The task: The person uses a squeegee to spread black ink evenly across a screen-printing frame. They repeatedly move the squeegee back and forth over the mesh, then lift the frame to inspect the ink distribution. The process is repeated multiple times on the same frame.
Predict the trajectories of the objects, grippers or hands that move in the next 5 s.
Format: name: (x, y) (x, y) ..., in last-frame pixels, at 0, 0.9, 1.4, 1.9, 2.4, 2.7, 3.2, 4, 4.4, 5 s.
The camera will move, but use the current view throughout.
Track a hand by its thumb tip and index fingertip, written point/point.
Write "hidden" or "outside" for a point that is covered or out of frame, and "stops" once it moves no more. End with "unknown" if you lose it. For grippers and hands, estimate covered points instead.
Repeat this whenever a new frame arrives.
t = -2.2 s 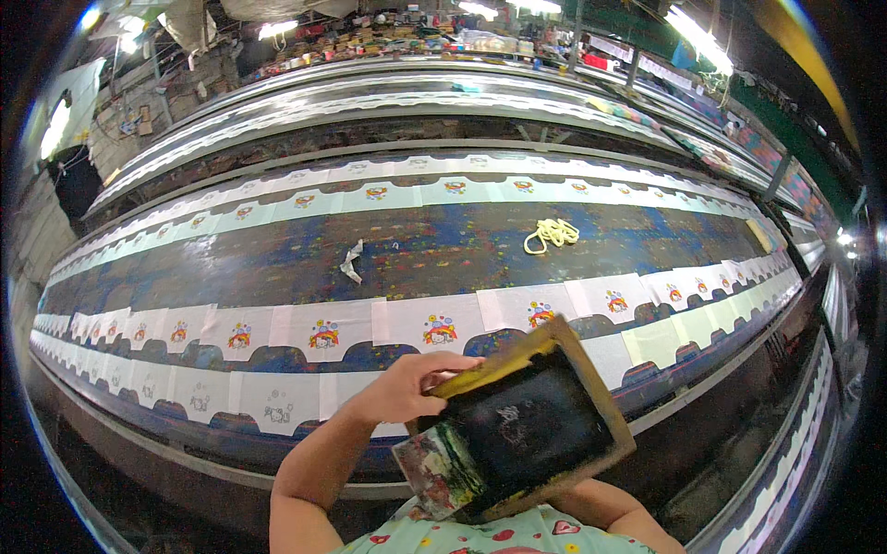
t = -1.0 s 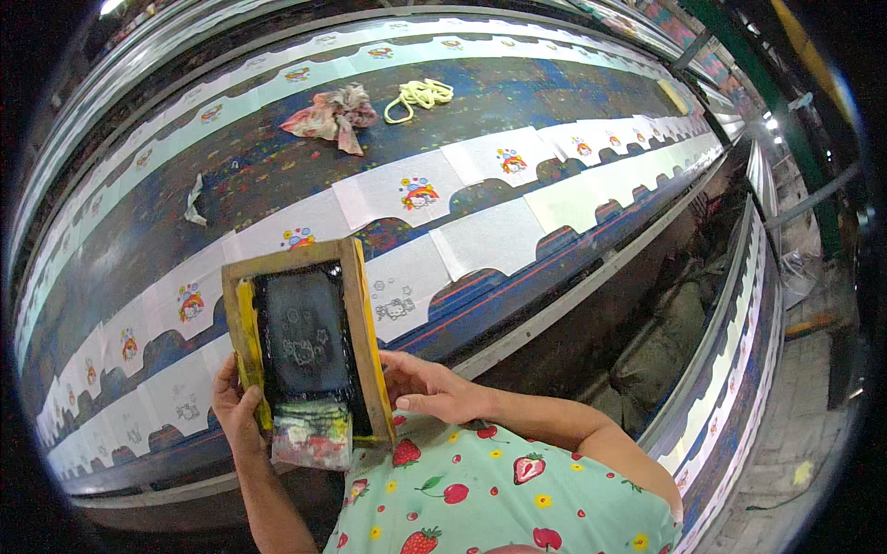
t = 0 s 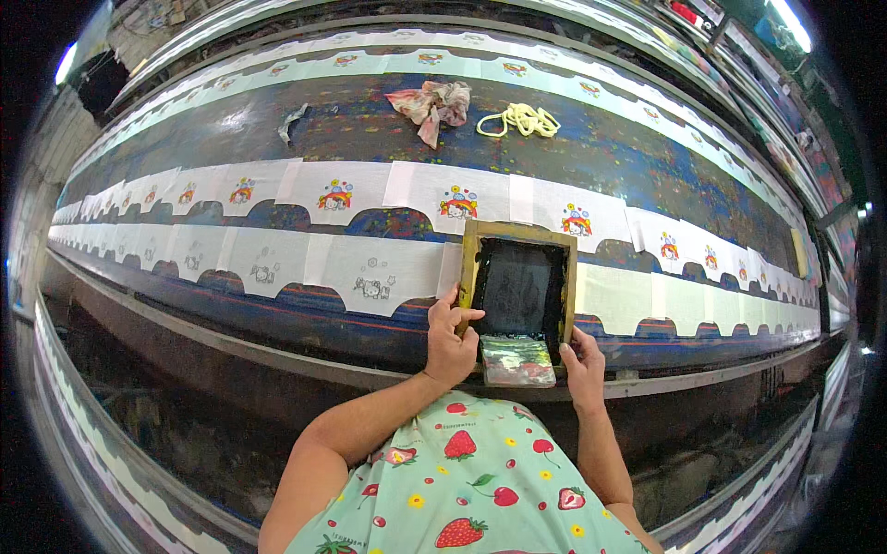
wooden screen-printing frame: (516, 295) (516, 300) (515, 301) (514, 300) (514, 299) (514, 301) (515, 303) (538, 301) (614, 309) (611, 309)
ink-stained squeegee: (517, 361) (519, 350) (520, 352) (521, 342) (524, 292) (520, 251) (513, 298) (535, 363) (611, 362) (616, 361)
left hand: (467, 330)/(478, 315) (468, 329)/(472, 302) (468, 329)/(473, 308) (461, 321)/(465, 304) (459, 317)/(459, 302) (461, 319)/(463, 307) (462, 324)/(465, 308) (482, 326)/(494, 307) (568, 331)/(578, 317) (572, 330)/(578, 319)
right hand: (562, 345)/(569, 327) (533, 372)/(522, 352) (545, 364)/(531, 348) (543, 352)/(529, 335) (545, 300)/(529, 286) (542, 262)/(528, 246) (540, 313)/(522, 295) (572, 376)/(579, 352) (640, 373)/(644, 353) (623, 388)/(630, 363)

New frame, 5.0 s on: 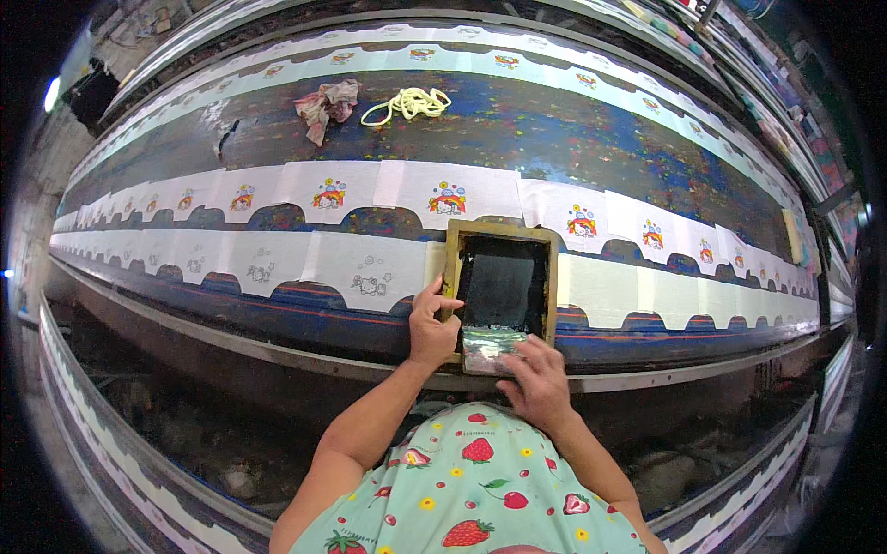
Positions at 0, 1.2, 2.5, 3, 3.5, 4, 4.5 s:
wooden screen-printing frame: (500, 294) (498, 299) (598, 303) stops
ink-stained squeegee: (495, 352) (495, 310) (597, 355) (604, 354) (612, 324) (608, 280) (605, 352)
left hand: (453, 315)/(457, 303) (448, 313)/(451, 298) (555, 329)/(565, 313) (555, 327)/(561, 313) (560, 317)/(562, 297) (560, 318)/(556, 285) (560, 320)/(560, 291)
right hand: (507, 382)/(509, 355) (516, 326)/(498, 308) (622, 371)/(630, 351) (616, 376)/(621, 358) (631, 326)/(619, 318) (628, 289)/(614, 275) (612, 367)/(604, 353)

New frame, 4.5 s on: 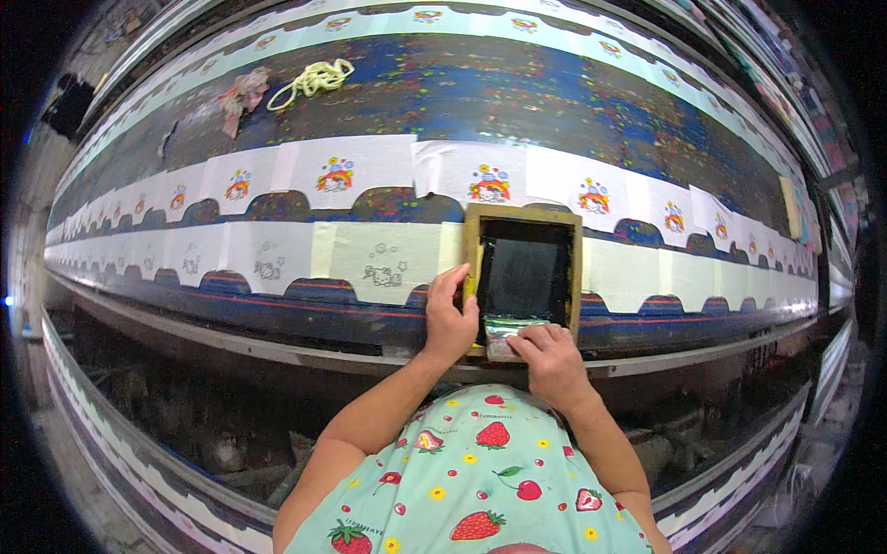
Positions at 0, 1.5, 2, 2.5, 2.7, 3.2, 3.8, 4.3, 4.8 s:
wooden screen-printing frame: (523, 280) (615, 287) (611, 287) (610, 289) (610, 286) (616, 285) (671, 284) (686, 291) (685, 290)
ink-stained squeegee: (517, 339) (618, 341) (624, 263) (621, 289) (620, 322) (621, 341) (668, 338) (685, 337) (689, 335)
left hand: (469, 298)/(466, 266) (573, 311)/(579, 290) (570, 298)/(560, 265) (568, 301)/(560, 264) (567, 300)/(561, 263) (574, 312)/(580, 282) (639, 314)/(650, 292) (654, 313)/(663, 294) (656, 313)/(663, 293)
right hand: (526, 357)/(514, 340) (624, 359)/(622, 342) (643, 269)/(632, 259) (638, 299)/(628, 288) (635, 334)/(627, 322) (633, 360)/(640, 341) (683, 346)/(689, 331) (698, 347)/(706, 332) (697, 341)/(692, 333)

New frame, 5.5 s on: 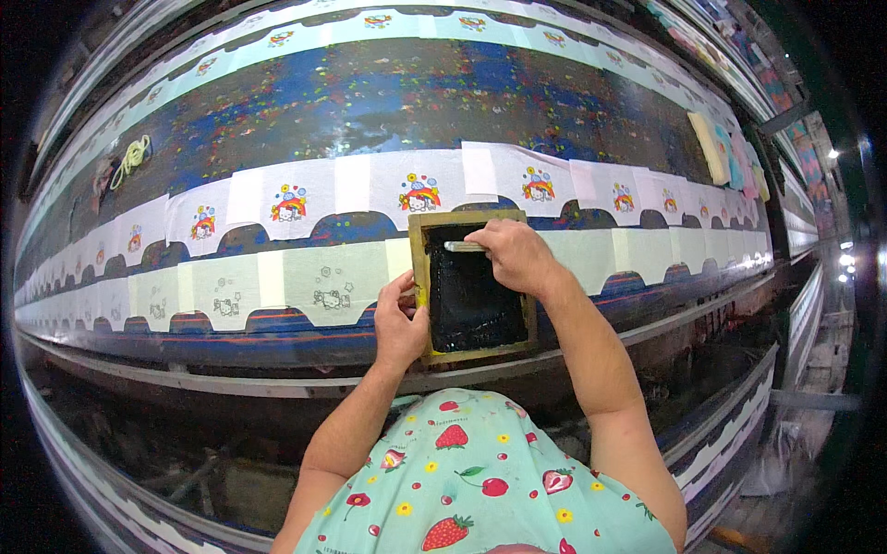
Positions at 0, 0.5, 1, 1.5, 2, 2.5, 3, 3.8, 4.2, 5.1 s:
wooden screen-printing frame: (473, 287) (471, 283) (481, 277) (569, 271) (575, 273) (573, 271) (573, 271) (577, 277) (617, 267) (640, 266)
ink-stained squeegee: (470, 247) (472, 334) (492, 343) (577, 326) (587, 324) (587, 261) (585, 273) (584, 330) (622, 317) (652, 307)
left hand: (423, 307)/(410, 272) (421, 310)/(411, 277) (433, 321)/(435, 290) (528, 309)/(536, 283) (537, 306)/(541, 280) (534, 288)/(524, 264) (534, 288)/(520, 261) (537, 307)/(541, 279) (583, 294)/(593, 272) (613, 288)/(616, 267)
right hand: (493, 252)/(474, 241) (487, 345)/(474, 332) (525, 343)/(533, 321) (601, 331)/(607, 313) (591, 341)/(589, 324) (607, 261)/(594, 255) (604, 278)/(588, 269) (609, 331)/(618, 310) (641, 321)/(646, 303) (659, 318)/(654, 308)

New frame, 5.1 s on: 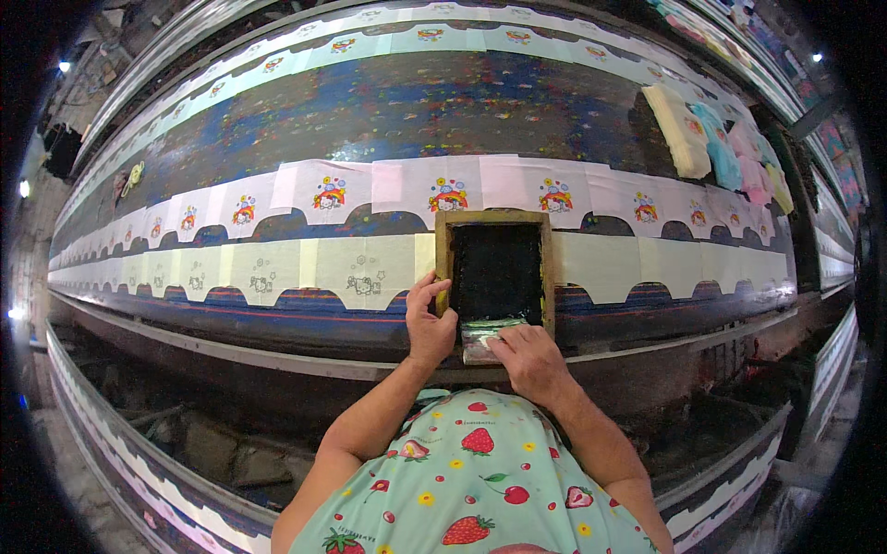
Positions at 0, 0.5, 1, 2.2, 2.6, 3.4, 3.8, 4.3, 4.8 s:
wooden screen-printing frame: (495, 284) (497, 282) (498, 286) (560, 276) (604, 279) stops
ink-stained squeegee: (492, 341) (494, 240) (493, 285) (564, 337) (606, 333) (608, 271) (608, 264) (608, 332) (611, 336)
left hand: (445, 309)/(445, 282) (450, 289)/(437, 262) (447, 297)/(435, 262) (513, 309)/(523, 280) (559, 307)/(571, 282) (560, 290)/(558, 268) (559, 289)/(555, 259) (560, 294)/(560, 263) (562, 310)/(575, 281)
right hand: (506, 358)/(494, 342) (518, 244)/(501, 237) (515, 291)/(499, 282) (594, 344)/(602, 324) (631, 342)/(637, 324) (631, 271)/(618, 265) (631, 268)/(615, 258) (620, 346)/(610, 331) (639, 340)/(646, 321)

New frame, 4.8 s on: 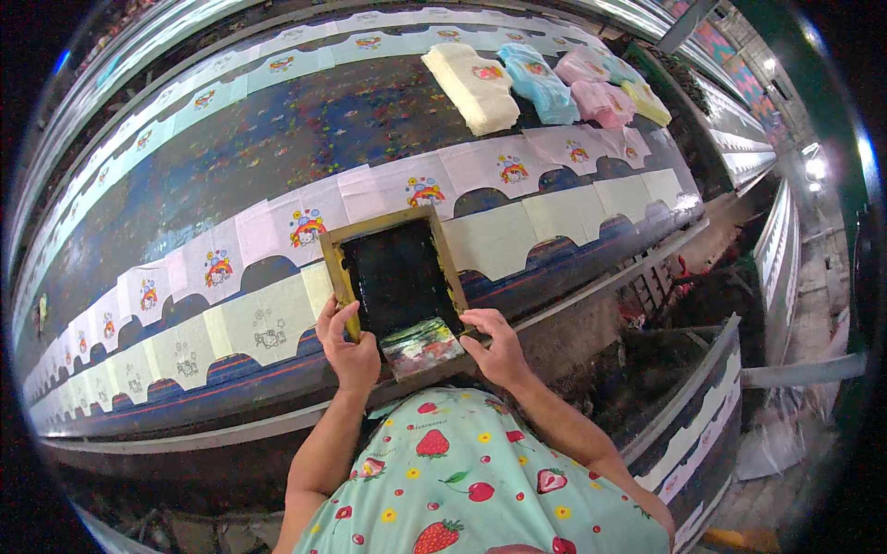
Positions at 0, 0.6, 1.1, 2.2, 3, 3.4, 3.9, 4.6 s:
wooden screen-printing frame: (396, 291) (492, 256) (494, 260) (491, 263) (489, 262) (490, 257) (550, 233) (573, 231)
ink-stained squeegee: (421, 349) (514, 307) (515, 307) (488, 212) (508, 286) (518, 304) (571, 281) (596, 269)
left hand: (360, 336)/(356, 305) (459, 299)/(460, 271) (461, 296)/(459, 270) (452, 289)/(427, 254) (451, 286)/(425, 253) (457, 299)/(446, 265) (519, 276)/(519, 246) (550, 264)/(548, 239)
right hand: (461, 342)/(463, 319) (548, 306)/(549, 285) (529, 318)/(514, 306) (508, 211)/(490, 206) (530, 287)/(510, 284) (531, 327)/(519, 307) (593, 282)/(593, 263) (612, 287)/(610, 268)

